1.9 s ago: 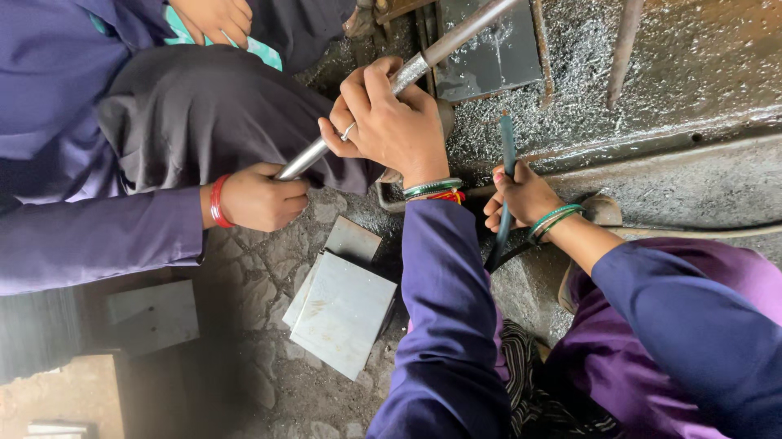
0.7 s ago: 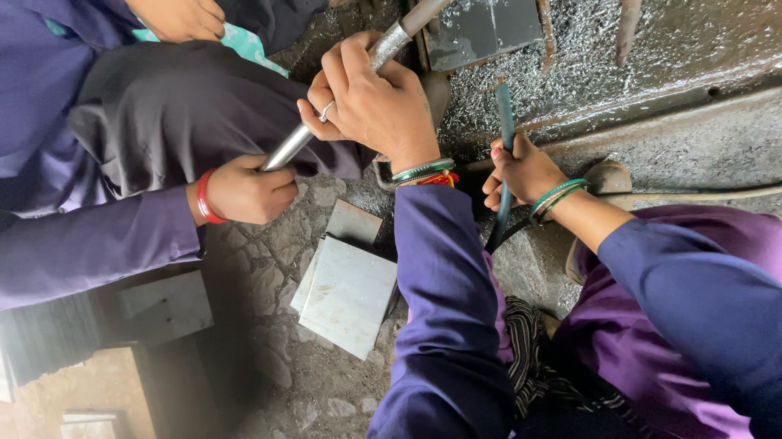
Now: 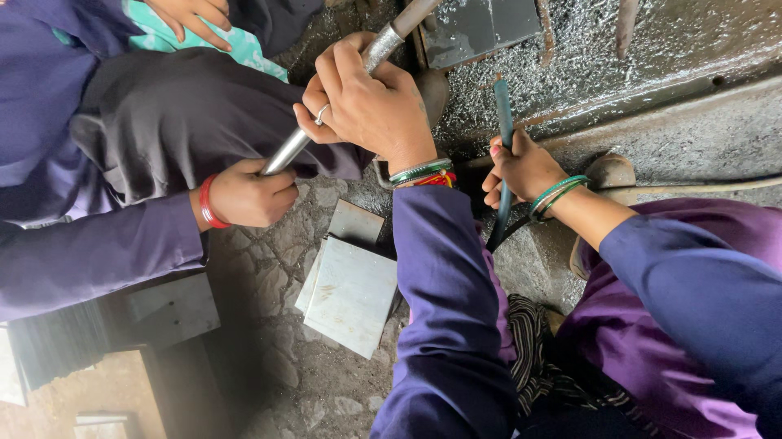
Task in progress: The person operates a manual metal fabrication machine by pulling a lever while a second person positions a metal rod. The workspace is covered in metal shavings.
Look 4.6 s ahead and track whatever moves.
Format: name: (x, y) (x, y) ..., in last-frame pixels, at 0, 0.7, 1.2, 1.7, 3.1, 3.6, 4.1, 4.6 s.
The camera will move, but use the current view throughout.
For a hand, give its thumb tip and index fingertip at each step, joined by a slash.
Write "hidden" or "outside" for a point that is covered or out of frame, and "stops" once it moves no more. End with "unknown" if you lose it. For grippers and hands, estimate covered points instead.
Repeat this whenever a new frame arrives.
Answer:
silver metal feed lever: (391, 37) (391, 40) (390, 44) (391, 42) (389, 41) (403, 43) (410, 31) (409, 27)
blue-green rubber hose: (506, 167) (505, 168) (505, 169) (504, 170) (505, 168) (515, 167) (514, 157) (516, 151)
left hand: (377, 67)/(366, 41) (379, 71)/(369, 46) (380, 74)/(367, 47) (380, 75)/(367, 45) (381, 70)/(365, 40) (394, 72)/(380, 43) (398, 68)/(388, 42) (395, 65)/(388, 41)

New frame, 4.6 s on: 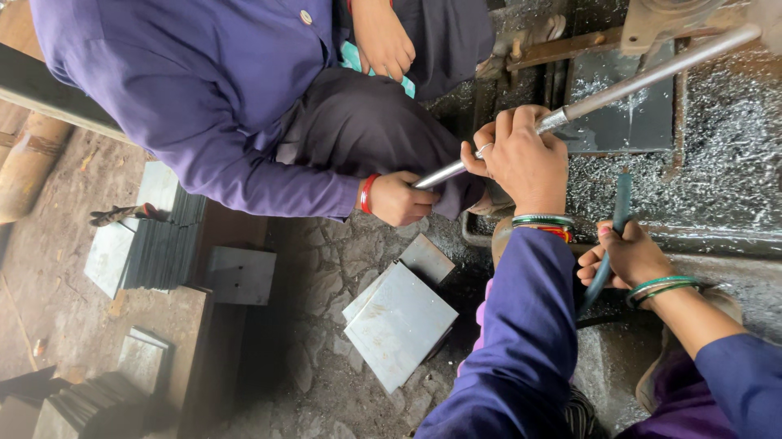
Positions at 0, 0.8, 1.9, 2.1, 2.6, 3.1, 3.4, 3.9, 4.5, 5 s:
silver metal feed lever: (568, 113) (567, 112) (569, 115) (564, 114) (558, 117) (567, 117) (571, 117) (561, 113) (564, 115) (589, 119)
blue-green rubber hose: (612, 248) (614, 244) (605, 256) (603, 251) (603, 248) (612, 253) (623, 244) (655, 219) (628, 229) (626, 234)
left hand: (542, 137)/(546, 118) (544, 136)/(546, 116) (540, 136)/(545, 118) (539, 136)/(543, 118) (540, 134)/(542, 116) (546, 138)/(548, 116) (549, 134)/(547, 119) (559, 124)/(557, 111) (546, 130)/(547, 113) (567, 136)/(570, 121)
right hand: (603, 224)/(602, 231) (602, 224)/(603, 228) (599, 228)/(596, 235) (599, 228)/(596, 233) (596, 225)/(593, 228) (604, 227)/(601, 233) (612, 220)/(610, 226) (634, 205)/(633, 227) (614, 214)/(615, 221) (613, 216)/(613, 221)

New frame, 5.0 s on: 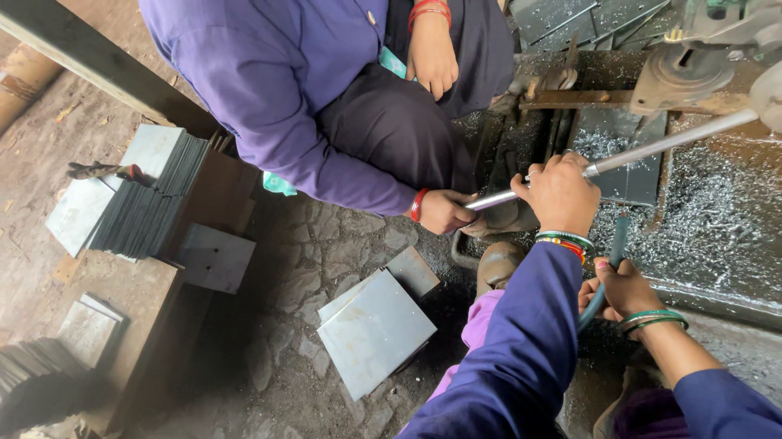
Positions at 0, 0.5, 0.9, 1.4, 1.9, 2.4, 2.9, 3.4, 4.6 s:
silver metal feed lever: (605, 165) (598, 116) (694, 80) stops
blue-green rubber hose: (608, 278) (622, 315) (659, 341) (698, 303) (713, 289) (699, 298) (659, 296) (661, 298) (654, 284)
left hand: (577, 178)/(582, 166) (580, 135)/(592, 111) (659, 258)/(667, 236) (638, 338)/(634, 328) (644, 311)/(644, 311) (665, 336)/(658, 319) (719, 284)/(706, 247) (602, 110)/(608, 98) (596, 103)/(588, 92)
right hand: (600, 260)/(597, 265) (614, 284)/(612, 292) (660, 318)/(674, 316) (713, 279)/(767, 266) (726, 251)/(750, 244) (694, 249)/(708, 269) (680, 255)/(729, 240) (683, 256)/(733, 244) (674, 244)/(722, 228)

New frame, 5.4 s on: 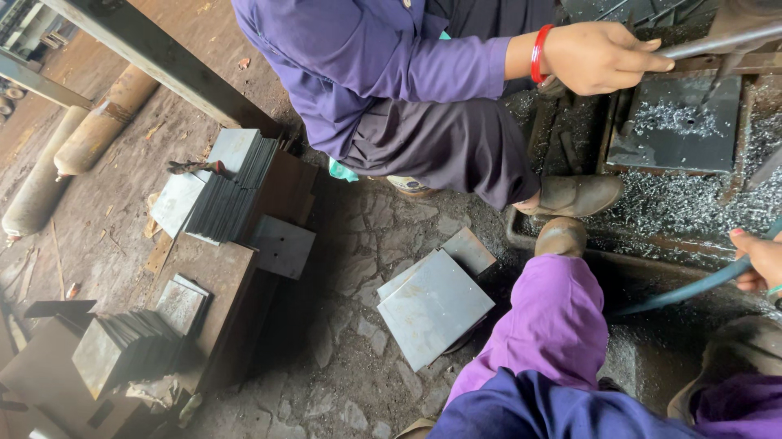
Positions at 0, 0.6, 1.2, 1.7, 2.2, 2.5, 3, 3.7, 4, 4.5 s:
blue-green rubber hose: (715, 280) (694, 296) (703, 286) (729, 303) (754, 322) (770, 334) (771, 337) outside (752, 324) (743, 283)
left hand: (617, 76)/(618, 68) (628, 70)/(631, 62) (625, 93)/(636, 81) (639, 75)/(660, 78) (691, 39)/(699, 39) (673, 73)/(665, 104) (641, 87)/(645, 106) (646, 101)/(646, 121) (659, 121)/(658, 129) (679, 151)/(681, 154)
right hand: (727, 225)/(737, 252) (713, 231)/(737, 237) (721, 242)/(776, 218) (748, 249)/outside (760, 271)/outside outside outside outside (781, 278)/outside (740, 255)/outside

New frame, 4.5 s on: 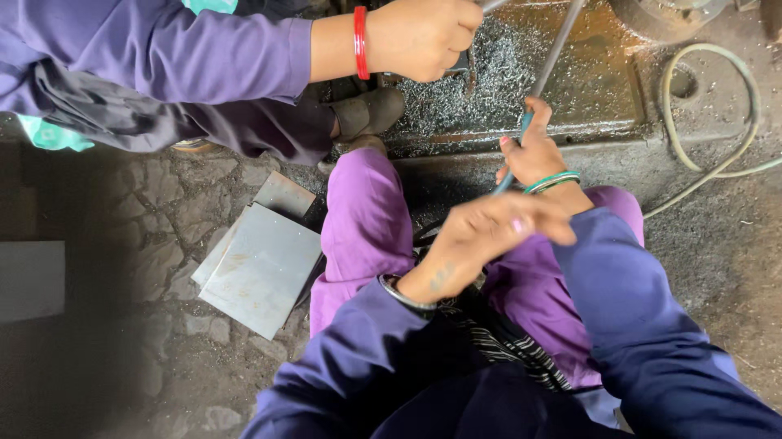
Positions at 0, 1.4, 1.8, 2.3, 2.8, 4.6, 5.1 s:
blue-green rubber hose: (513, 165) (484, 205) (488, 206) (485, 205) (486, 203) hidden (561, 218)
left hand: (452, 61)/(454, 64) (440, 127)/(451, 125) (492, 254)/(468, 263) (489, 250)/(464, 255) (489, 253)/(466, 255) (441, 233)/(403, 195) (485, 93)/(485, 99)
right hand: (507, 143)/(530, 106) (473, 155)/(483, 139) (475, 154)/(486, 136) (473, 146)/(488, 128) (472, 151)/(477, 131) unknown

